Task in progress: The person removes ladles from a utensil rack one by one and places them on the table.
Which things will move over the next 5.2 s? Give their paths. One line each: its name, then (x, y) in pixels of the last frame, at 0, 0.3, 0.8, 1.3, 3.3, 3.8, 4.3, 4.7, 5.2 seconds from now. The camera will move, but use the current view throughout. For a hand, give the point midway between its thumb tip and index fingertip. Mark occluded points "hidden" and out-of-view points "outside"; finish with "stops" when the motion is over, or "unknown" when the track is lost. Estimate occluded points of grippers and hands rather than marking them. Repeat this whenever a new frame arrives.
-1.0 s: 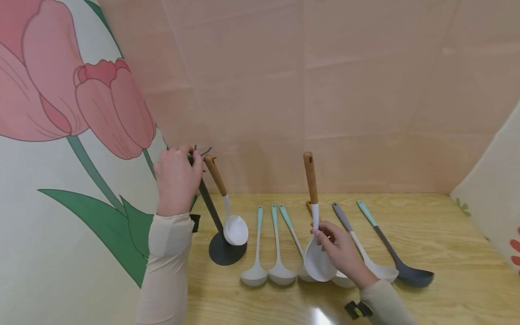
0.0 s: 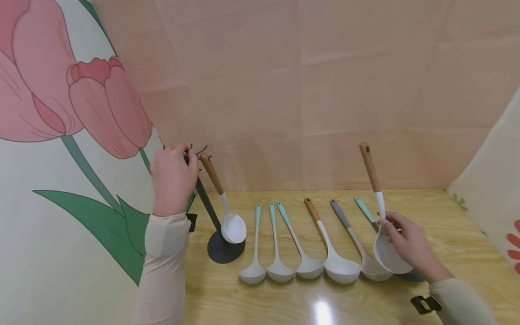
large white ladle with wooden handle: (382, 208) (397, 208) (419, 207) (425, 213) hidden (419, 239) stops
right hand: (391, 218) (408, 218) (428, 218) (437, 223) unknown

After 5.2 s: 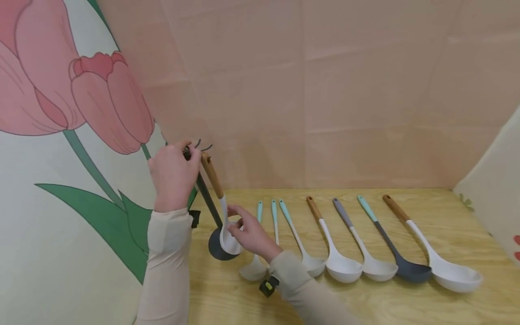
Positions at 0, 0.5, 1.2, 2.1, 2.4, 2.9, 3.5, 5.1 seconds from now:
white ladle with wooden handle: (223, 205) (228, 210) (231, 210) (253, 212) (258, 215) (279, 217) (326, 214) (443, 208)
right hand: (235, 216) (236, 223) (239, 220) (261, 224) (268, 226) (290, 229) (337, 226) (451, 217)

